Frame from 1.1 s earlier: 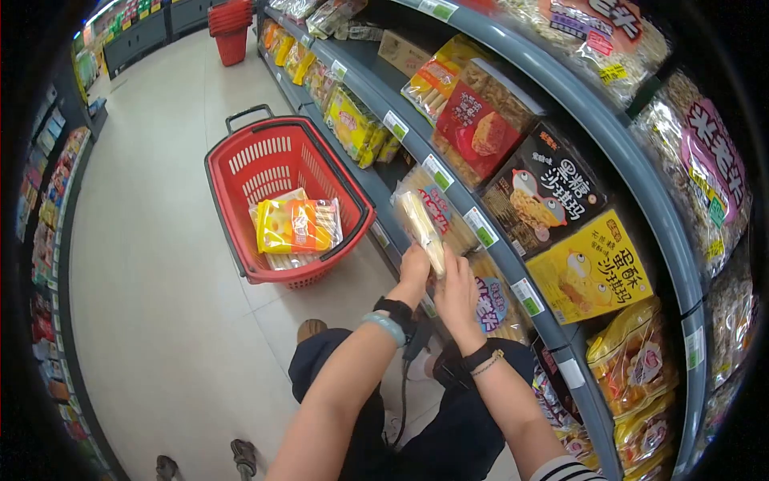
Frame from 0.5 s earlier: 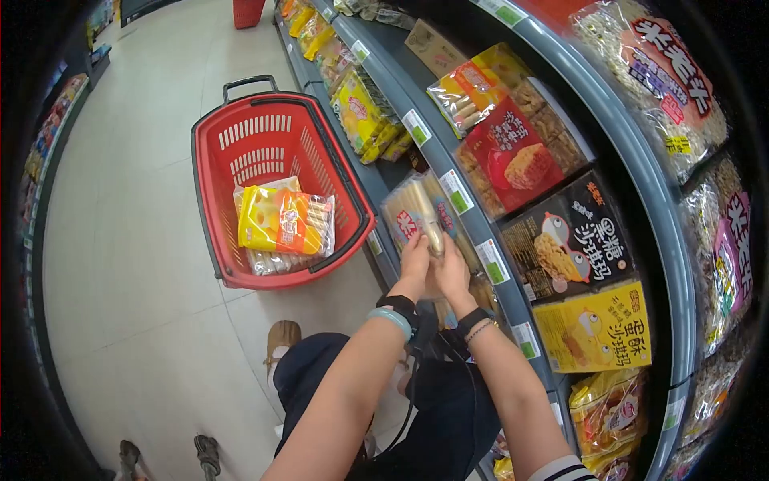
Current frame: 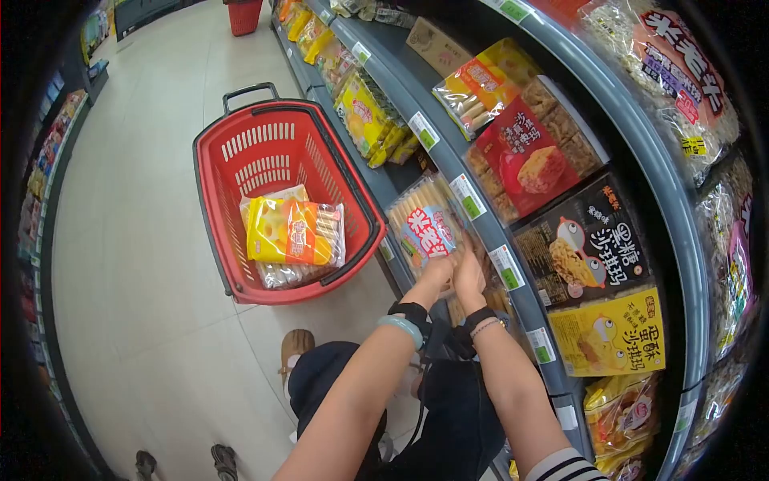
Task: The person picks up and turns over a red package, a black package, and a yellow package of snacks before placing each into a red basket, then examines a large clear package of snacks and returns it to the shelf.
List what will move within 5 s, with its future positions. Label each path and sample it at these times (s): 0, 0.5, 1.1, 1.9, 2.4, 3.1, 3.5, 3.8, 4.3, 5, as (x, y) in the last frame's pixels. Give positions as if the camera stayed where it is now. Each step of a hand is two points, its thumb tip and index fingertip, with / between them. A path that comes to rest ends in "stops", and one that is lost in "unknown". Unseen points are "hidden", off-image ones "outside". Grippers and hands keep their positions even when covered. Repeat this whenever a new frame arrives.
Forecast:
clear snack roll pack with red logo: (428, 228) (432, 234) (444, 255) stops
clear snack roll pack with purple logo: (491, 297) (491, 297) (509, 361) (501, 377) (493, 428) (518, 460) (512, 433) (508, 426) (486, 418) (477, 414)
left hand: (457, 257)/(456, 260) (430, 256)/(429, 257) (451, 322)/(441, 311) (474, 361)/(452, 343) (461, 376)/(477, 367) (459, 439)/(471, 391) (476, 413)/(480, 390) (476, 401)/(487, 380) (448, 383)/(466, 361) (454, 382)/(469, 361)
right hand: (456, 253)/(462, 238) (436, 259)/(453, 232) (482, 335)/(505, 320) (496, 382)/(509, 362) (467, 474)/(493, 434) (541, 430)/(526, 407) (538, 410)/(528, 388) (544, 399)/(522, 384) (535, 408)/(517, 388) (521, 408)/(508, 391)

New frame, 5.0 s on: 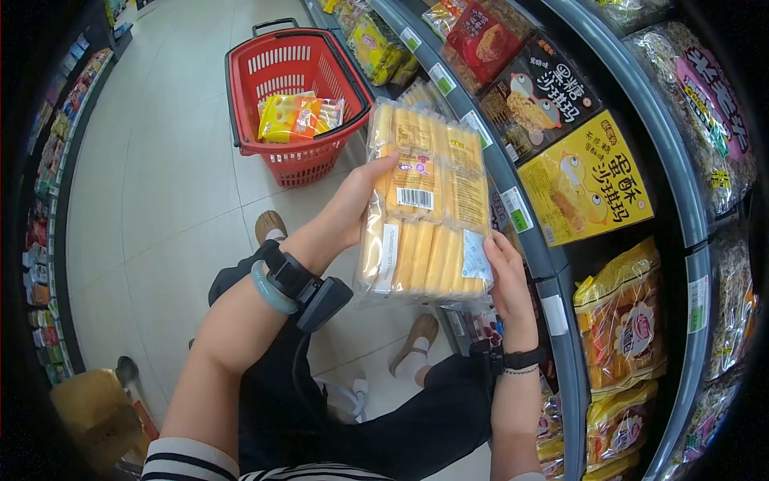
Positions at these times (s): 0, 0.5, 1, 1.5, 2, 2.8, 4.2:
clear snack roll pack with purple logo: (427, 202) (427, 202) (445, 189) (432, 217) (474, 225) (486, 225) (545, 292)
left hand: (400, 154)/(423, 163) (400, 154)/(422, 165) (420, 173)/(429, 171) (425, 216)/(427, 208) (456, 219)/(465, 226) (476, 209)/(468, 208) (393, 322)/(381, 335)
right hand: (487, 238)/(475, 229) (483, 239)/(473, 230) (479, 230)/(483, 212) (423, 240)/(431, 227) (468, 232)/(471, 233) (482, 256)/(500, 243) outside

